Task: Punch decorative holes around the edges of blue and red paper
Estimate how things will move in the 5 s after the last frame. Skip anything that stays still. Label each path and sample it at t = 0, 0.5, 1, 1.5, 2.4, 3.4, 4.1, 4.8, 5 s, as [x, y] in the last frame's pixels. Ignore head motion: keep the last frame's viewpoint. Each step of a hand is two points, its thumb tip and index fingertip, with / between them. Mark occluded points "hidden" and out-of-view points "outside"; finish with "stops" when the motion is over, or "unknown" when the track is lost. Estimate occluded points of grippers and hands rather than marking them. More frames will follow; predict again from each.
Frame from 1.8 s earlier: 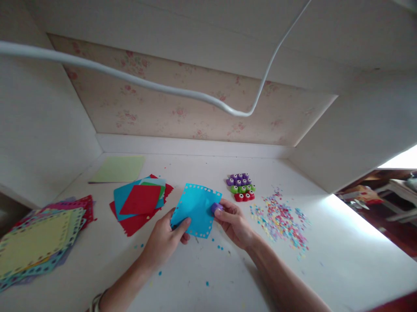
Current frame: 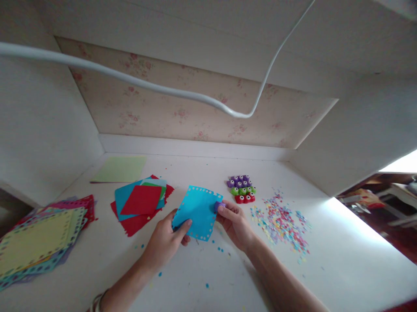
blue paper square with punched edges: [197, 212] [199, 212] [198, 212] [199, 213] [199, 214] [187, 200] [201, 232] [200, 203] [189, 211]
small purple craft punch: [218, 207] [220, 208] [220, 205] [221, 205] [223, 205] [228, 197] [232, 196] [224, 203] [212, 215]
left hand: [192, 218]/[189, 213] [194, 219]/[190, 213] [193, 219]/[189, 211] [194, 220]/[190, 216] [194, 221]/[191, 217] [181, 209]/[178, 205] [191, 218]/[189, 222] [197, 222]/[200, 203] [196, 216]/[196, 206]
right hand: [218, 207]/[216, 209] [218, 207]/[217, 207] [222, 204]/[217, 204] [221, 205]/[217, 207] [223, 203]/[219, 204] [231, 195]/[227, 196] [237, 195]/[231, 194] [222, 205]/[220, 199] [208, 222]/[207, 211]

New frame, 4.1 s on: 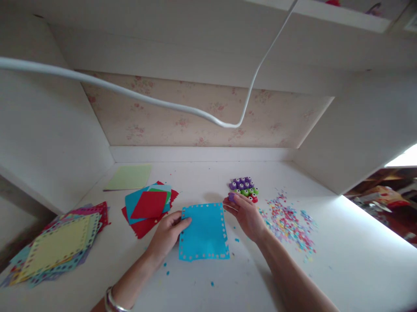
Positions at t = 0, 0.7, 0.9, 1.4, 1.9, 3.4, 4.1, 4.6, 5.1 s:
blue paper square with punched edges: [204, 231] [201, 204] [192, 212] [192, 209] [194, 212] stops
small purple craft punch: [231, 197] [224, 204] [213, 215] [217, 212] [218, 214] [217, 218] stops
left hand: [194, 218]/[192, 223] [199, 221]/[201, 205] [198, 217]/[199, 208] [188, 214]/[184, 219] [189, 215]/[187, 222] [189, 216]/[188, 222] [189, 216]/[187, 223] [190, 215]/[190, 215] [191, 216]/[191, 214]
right hand: [236, 196]/[231, 195] [222, 206]/[220, 200] [210, 222]/[208, 212] [217, 215]/[213, 209] [220, 214]/[212, 212] [216, 221]/[211, 217] [213, 225]/[213, 226] [213, 222]/[213, 224] [212, 225]/[215, 227]

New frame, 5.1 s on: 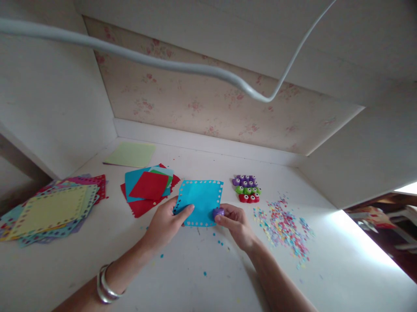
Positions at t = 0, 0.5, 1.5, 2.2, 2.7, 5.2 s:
blue paper square with punched edges: [199, 203] [195, 196] [192, 193] [194, 196] [193, 197] [60, 206]
small purple craft punch: [218, 213] [222, 205] [238, 194] [247, 175] [235, 173] hidden
left hand: [194, 204]/[194, 203] [190, 199]/[188, 198] [185, 194]/[182, 199] [186, 197]/[182, 204] [185, 196]/[184, 201] [48, 206]/[40, 198]
right hand: [214, 218]/[216, 219] [223, 204]/[218, 199] [242, 193]/[237, 187] [249, 175]/[247, 171] [236, 173]/[232, 172] [213, 234]/[211, 216]

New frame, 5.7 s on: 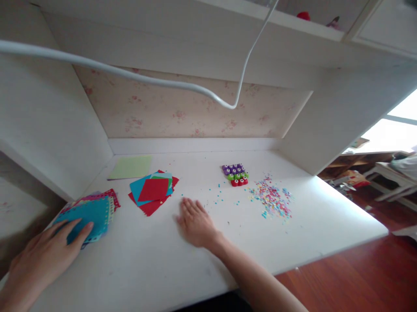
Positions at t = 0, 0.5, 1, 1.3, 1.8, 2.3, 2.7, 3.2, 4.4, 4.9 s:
small red paper square: [154, 189] [154, 189] [154, 189] [154, 189] [154, 189] [154, 189] [154, 189] [154, 189] hidden [179, 184]
right hand: [179, 216]/[182, 203] [241, 201]/[243, 194] [208, 185]/[208, 179] [234, 204]/[229, 198] [184, 281]/[172, 266] [236, 206]/[228, 202] [231, 204]/[229, 196] [251, 202]/[246, 202] [247, 191]/[246, 184] [245, 164]/[244, 164]

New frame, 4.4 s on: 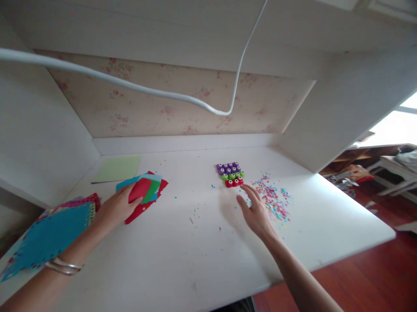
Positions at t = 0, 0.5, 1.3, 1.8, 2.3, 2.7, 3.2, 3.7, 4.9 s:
small red paper square: hidden [166, 188] [174, 177] [182, 216] [186, 217] stops
bunch of purple, green and red craft punches: [231, 174] [231, 174] [231, 174] [231, 174] [231, 174] [229, 174] [207, 168] [190, 160] [190, 158]
right hand: [240, 195]/[239, 185] [239, 163]/[239, 163] [180, 179]/[171, 176] [183, 242]/[179, 219] unknown

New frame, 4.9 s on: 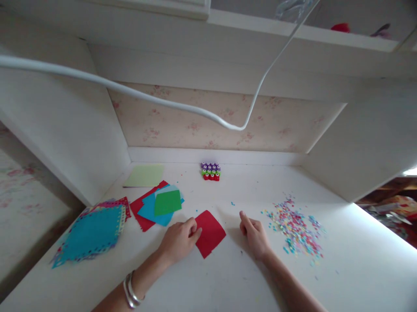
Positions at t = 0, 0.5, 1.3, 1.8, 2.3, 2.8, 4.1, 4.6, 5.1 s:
left hand: [198, 227]/[193, 233] [199, 232]/[194, 239] [200, 233]/[195, 239] stops
right hand: [240, 211]/[244, 233] [243, 217]/[249, 235] [233, 219]/[238, 236] [233, 219]/[237, 236] [233, 219]/[237, 235] [238, 214]/[246, 229] [238, 216]/[247, 228] [239, 221]/[248, 229] [240, 222]/[248, 230]

